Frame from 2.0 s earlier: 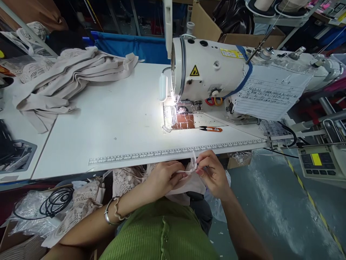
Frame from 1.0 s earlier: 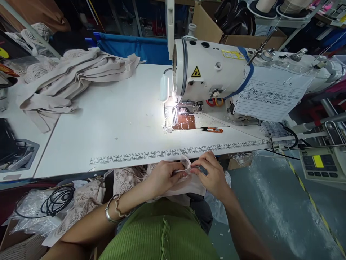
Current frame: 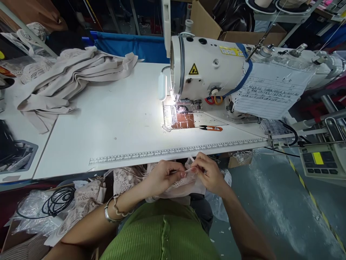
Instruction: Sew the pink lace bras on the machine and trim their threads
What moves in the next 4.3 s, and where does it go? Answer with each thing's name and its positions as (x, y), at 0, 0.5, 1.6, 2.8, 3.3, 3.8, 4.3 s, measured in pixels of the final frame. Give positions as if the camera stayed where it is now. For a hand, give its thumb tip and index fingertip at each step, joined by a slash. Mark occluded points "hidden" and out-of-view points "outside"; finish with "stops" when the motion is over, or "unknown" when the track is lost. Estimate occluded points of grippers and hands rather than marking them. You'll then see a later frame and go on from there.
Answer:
pink lace bra: (183, 186) (182, 184) (185, 183) (185, 183) (188, 181) (180, 186) (178, 185)
slim thread-picking tool: (200, 169) (203, 181) (196, 173) (197, 172) hidden hidden hidden
left hand: (185, 171)/(183, 181) (178, 172)/(182, 172) (180, 180)/(175, 190) (181, 179)/(176, 189) (179, 182)/(179, 187) (182, 168)/(183, 176) (182, 165)/(185, 172)
right hand: (192, 166)/(193, 173) (190, 173)/(194, 178) (183, 170)/(186, 175) (184, 169)/(188, 175) (202, 157)/(203, 162) (196, 163)/(192, 161) (197, 168)/(183, 158)

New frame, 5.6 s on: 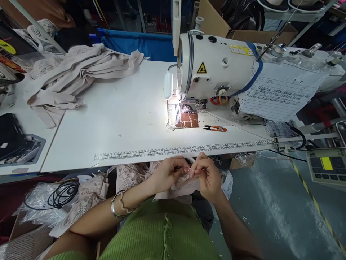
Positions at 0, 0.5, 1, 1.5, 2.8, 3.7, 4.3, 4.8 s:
left hand: (187, 169)/(188, 177) (184, 166)/(185, 175) (193, 169)/(191, 176) (190, 163)/(190, 168) (190, 165)/(191, 170) (189, 169)/(185, 177) (192, 170)/(191, 178) (190, 169)/(191, 179)
right hand: (200, 164)/(198, 173) (196, 162)/(195, 168) (205, 161)/(200, 159) (205, 168)/(191, 156) (202, 169)/(191, 157) (218, 160)/(216, 165) (196, 167)/(196, 176) (201, 165)/(201, 173)

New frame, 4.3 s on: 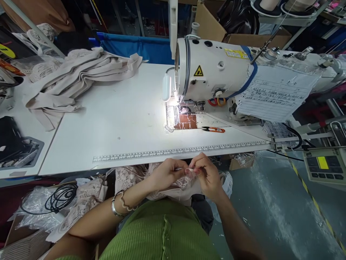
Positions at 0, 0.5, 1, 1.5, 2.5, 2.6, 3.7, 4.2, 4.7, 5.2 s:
pink lace bra: (183, 186) (185, 186) (188, 184) (188, 186) (190, 184) (191, 184) (186, 186) (188, 185) stops
left hand: (191, 171)/(190, 179) (189, 170)/(190, 179) (184, 175)/(189, 177) (185, 177)/(182, 187) (186, 177)/(188, 180) (187, 176)/(188, 179) (189, 168)/(194, 172) (188, 169)/(190, 177) (188, 168)/(190, 177) (187, 171)/(192, 174)
right hand: (195, 167)/(194, 176) (200, 166)/(199, 174) (200, 171)/(197, 174) (192, 170)/(191, 176) (199, 165)/(198, 172) (203, 165)/(200, 172) (193, 168)/(194, 170) (214, 159)/(213, 166) (201, 160)/(201, 171) (203, 175)/(200, 178)

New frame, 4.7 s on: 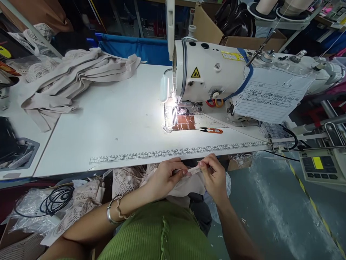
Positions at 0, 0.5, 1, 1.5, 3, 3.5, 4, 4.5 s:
pink lace bra: (187, 186) (187, 185) (188, 185) (187, 185) (178, 190) (165, 185) (154, 182) (166, 196)
slim thread-picking tool: hidden hidden hidden hidden hidden (196, 170) (186, 162) (199, 143)
left hand: (185, 168)/(188, 177) (184, 172)/(189, 175) (185, 175)/(187, 182) unknown
right hand: (198, 161)/(198, 171) (200, 176)/(197, 178) (197, 165)/(196, 172) (204, 165)/(203, 172) (189, 172)/(193, 178) (180, 170)/(178, 155) (175, 160)/(174, 161) (209, 133)/(189, 147)

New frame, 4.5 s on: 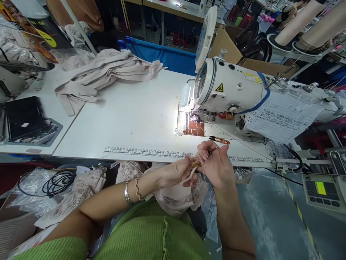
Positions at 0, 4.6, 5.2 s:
pink lace bra: (178, 194) (167, 188) (185, 180)
slim thread-picking tool: (215, 149) (224, 121) (223, 123)
left hand: (194, 155)/(202, 168) (163, 204)/(175, 205) (173, 155)/(181, 155)
right hand: (226, 142)/(203, 151) (223, 123)/(223, 117) (207, 198)/(196, 189)

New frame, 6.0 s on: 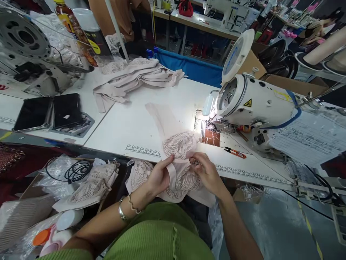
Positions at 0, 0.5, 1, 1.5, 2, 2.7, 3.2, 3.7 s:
pink lace bra: (178, 165) (181, 164) (183, 163) (183, 163) (187, 175) (189, 197) (186, 204) (185, 204)
left hand: (176, 155)/(184, 152) (178, 155)/(183, 154) (179, 155)/(189, 159) (183, 160)/(187, 161) (186, 173)/(191, 178) (193, 193)/(182, 183) (187, 198)/(183, 191) (185, 199)/(178, 187)
right hand: (195, 167)/(188, 158) (195, 163)/(194, 164) (244, 181)/(246, 192) (194, 169)/(193, 164) (202, 174)/(208, 188) (206, 183)/(210, 195) (201, 186)/(204, 197) (199, 186)/(200, 196)

